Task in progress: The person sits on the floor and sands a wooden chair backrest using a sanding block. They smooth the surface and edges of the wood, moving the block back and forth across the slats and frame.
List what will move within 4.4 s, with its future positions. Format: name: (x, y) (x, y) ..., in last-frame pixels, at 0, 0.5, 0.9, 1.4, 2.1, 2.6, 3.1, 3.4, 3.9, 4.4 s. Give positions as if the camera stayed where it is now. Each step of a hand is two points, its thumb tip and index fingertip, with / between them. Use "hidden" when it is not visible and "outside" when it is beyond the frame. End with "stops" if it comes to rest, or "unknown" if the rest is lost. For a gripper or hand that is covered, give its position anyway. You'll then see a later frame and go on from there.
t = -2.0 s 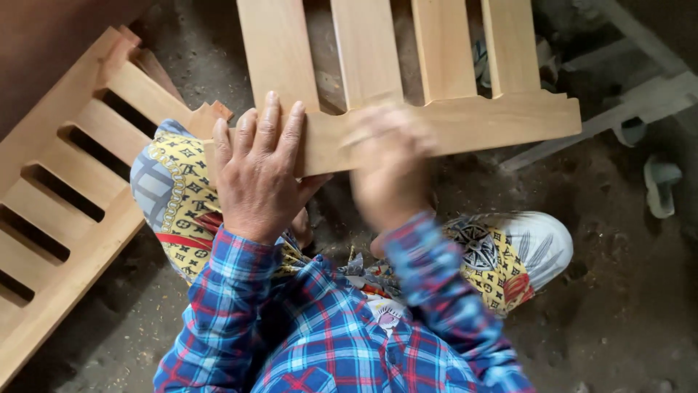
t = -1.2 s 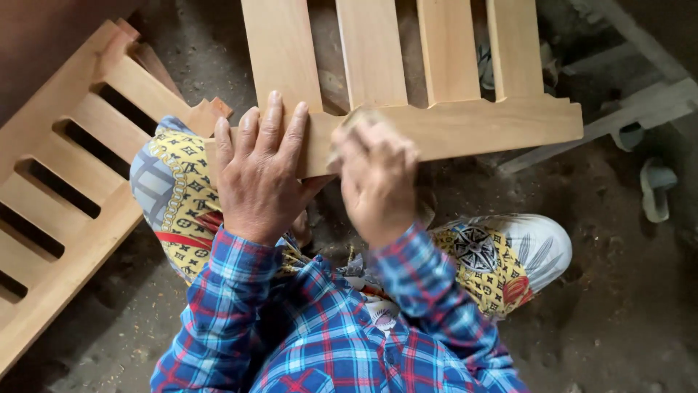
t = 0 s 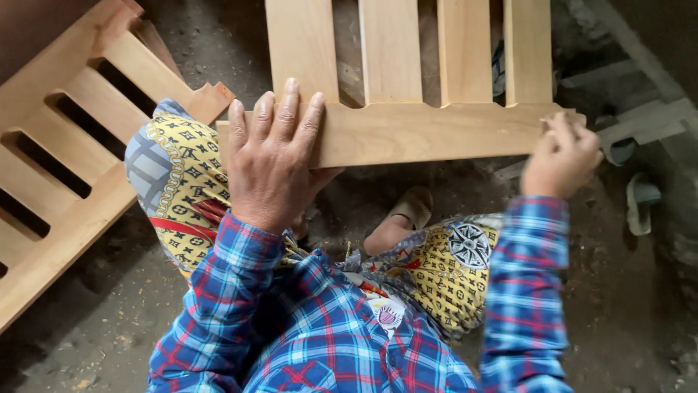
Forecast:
light wooden chair backrest with four slats: (412, 57) (417, 60) (433, 42) (433, 40) (436, 36) (436, 35) (434, 35) (440, 36) (443, 36) (449, 44)
folded sandpaper block: (561, 123) (467, 120) (536, 135) (451, 121) (322, 94) (451, 170) (384, 97) (414, 119) (451, 134) (245, 24)
left hand: (344, 166)/(321, 97) (346, 159)/(321, 92) (307, 119)/(309, 35) (466, 190)/(486, 125) (352, 144)/(340, 84) (424, 196)/(456, 160) (383, 120)/(395, 113) (393, 131)/(405, 99) (444, 158)/(443, 113) (276, 46)/(245, 6)
right hand: (554, 136)/(551, 115) (455, 136)/(437, 135) (515, 145)/(526, 126) (473, 160)/(501, 109) (468, 187)/(502, 124) (472, 182)/(494, 129) (455, 186)/(493, 127) (455, 187)/(495, 128) (462, 184)/(497, 127) (467, 189)/(508, 132)

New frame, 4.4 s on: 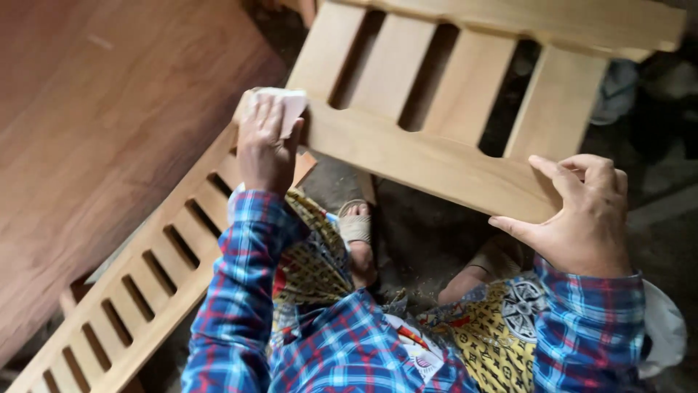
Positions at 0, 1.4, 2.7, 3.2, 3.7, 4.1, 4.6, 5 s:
light wooden chair backrest with four slats: (447, 90) (454, 78) (403, 64) (402, 63) (399, 61) (393, 60) (384, 62) (383, 65)
folded sandpaper block: (279, 111) (462, 173) (547, 127) (523, 136) (555, 78) (478, 142) (490, 54) (441, 99)
left hand: (300, 122)/(281, 100) (459, 191)/(465, 158) (441, 159)/(441, 133) (440, 156)/(441, 133) (438, 150)/(440, 129) (423, 144)/(427, 105) (420, 148)/(421, 102) (416, 149)/(421, 104)
right hand: (497, 226)/(536, 161) (477, 218)/(536, 141) (533, 147)/(535, 123) (513, 159)/(510, 137) (547, 106)/(539, 88) (479, 167)/(462, 151) (486, 81)/(474, 66) (447, 122)/(427, 104)

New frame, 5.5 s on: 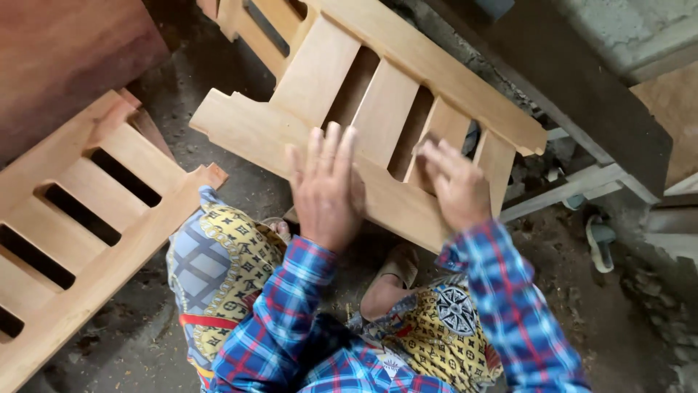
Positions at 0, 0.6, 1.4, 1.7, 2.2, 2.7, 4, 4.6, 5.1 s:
light wooden chair backrest with four slats: (393, 118) (386, 121) (382, 118) (383, 115) (381, 110) (384, 110) (420, 148) stops
folded sandpaper block: (429, 150) (367, 118) (374, 110) (361, 85) (339, 38) (451, 58) (443, 255) (383, 196) (450, 231)
left hand: (353, 172)/(356, 130) (339, 168)/(333, 129) (346, 182)/(346, 138) (347, 181)/(343, 134) (349, 190)/(337, 136) (347, 185)/(351, 136) (446, 252)/(441, 207) (387, 208)/(386, 205) (466, 260)/(474, 249)
right hand: (430, 168)/(423, 149) (368, 135)/(359, 121) (377, 131)/(366, 116) (360, 103)/(354, 89) (344, 50)/(336, 38) (442, 54)/(448, 65) (455, 250)/(453, 231) (453, 279)/(494, 239) (455, 274)/(495, 237)

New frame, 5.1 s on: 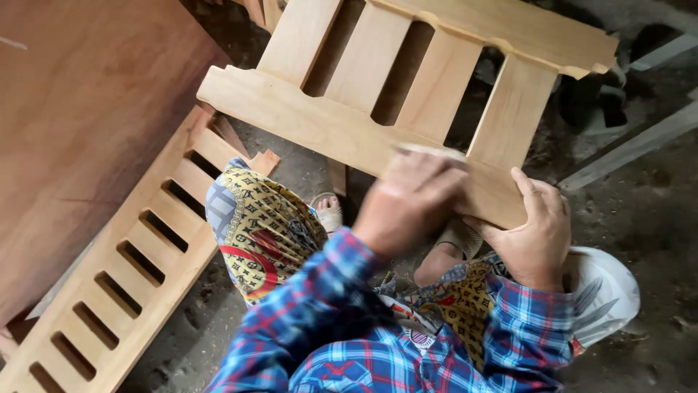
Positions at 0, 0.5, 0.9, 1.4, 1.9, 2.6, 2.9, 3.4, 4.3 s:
folded sandpaper block: (432, 164) (313, 127) (476, 193) (372, 132) (208, 76) (281, 95) (281, 94) (509, 198) (352, 122)
left hand: (456, 194)/(463, 181) (334, 145)/(337, 124) (491, 231)/(492, 210) (378, 149)/(399, 143) (237, 81)/(236, 71) (307, 98)/(314, 91) (315, 102)/(309, 89) (492, 224)/(513, 210) (354, 141)/(376, 117)
right hand: (471, 218)/(516, 170) (466, 219)/(515, 172) (494, 203)/(517, 171) (467, 220)/(518, 174) (464, 220)/(517, 174) (480, 219)/(530, 175) (577, 202)/(554, 178) (555, 198)/(538, 180) (557, 199)/(545, 182)

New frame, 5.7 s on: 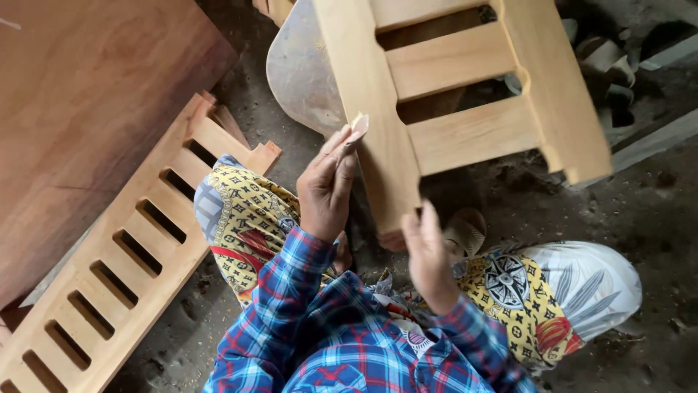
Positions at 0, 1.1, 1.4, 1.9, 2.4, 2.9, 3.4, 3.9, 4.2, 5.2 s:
light wooden chair backrest with four slats: (453, 55) (443, 51) (411, 62) (393, 67) (393, 68) (393, 69) (396, 63) (406, 64) (408, 63) (379, 64)
folded sandpaper block: (351, 135) (311, 129) (263, 115) (354, 147) (331, 120) (342, 110) (414, 195) (444, 145) (429, 175) (442, 117)
left hand: (353, 157)/(357, 135) (321, 153)/(312, 131) (267, 131)/(269, 115) (362, 173)/(369, 146) (346, 135)/(344, 124) (354, 124)/(365, 110) (422, 222)/(437, 197) (457, 171)/(463, 151) (444, 210)/(461, 178) (364, 110)/(362, 121)
right hand: (411, 217)/(414, 197) (541, 136)/(537, 130) (494, 157)/(514, 142) (439, 168)/(462, 164) (444, 159)/(468, 159) (457, 163)/(470, 159) (467, 165)/(461, 151) (487, 166)/(492, 148) (475, 178)/(477, 141) (431, 119)/(442, 106)

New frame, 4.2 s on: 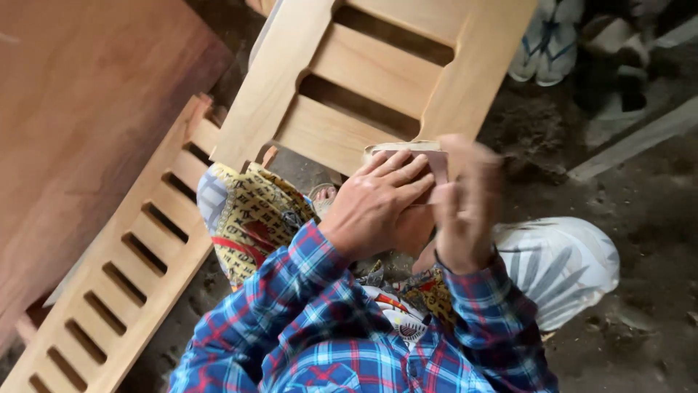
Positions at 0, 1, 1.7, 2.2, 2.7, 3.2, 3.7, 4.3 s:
light wooden chair backrest with four slats: (384, 57) (355, 60) (360, 42) (355, 45) (354, 44) (355, 43) (359, 51) (387, 63)
folded sandpaper block: (412, 172) (424, 112) (425, 148) (414, 137) (456, 63) (354, 201) (492, 56) (521, 92)
left hand: (428, 208)/(444, 174) (343, 107)/(343, 119) (349, 113)/(342, 123) (340, 99)/(332, 118) (339, 96)/(334, 113) (337, 94)/(331, 112) (337, 94)/(332, 111) (283, 66)/(278, 41)
right hand: (452, 175)/(454, 136) (414, 114)/(424, 100) (415, 149)/(423, 136) (409, 130)/(413, 122) (448, 64)/(456, 50) (350, 207)/(356, 180) (488, 50)/(502, 36) (512, 82)/(556, 70)

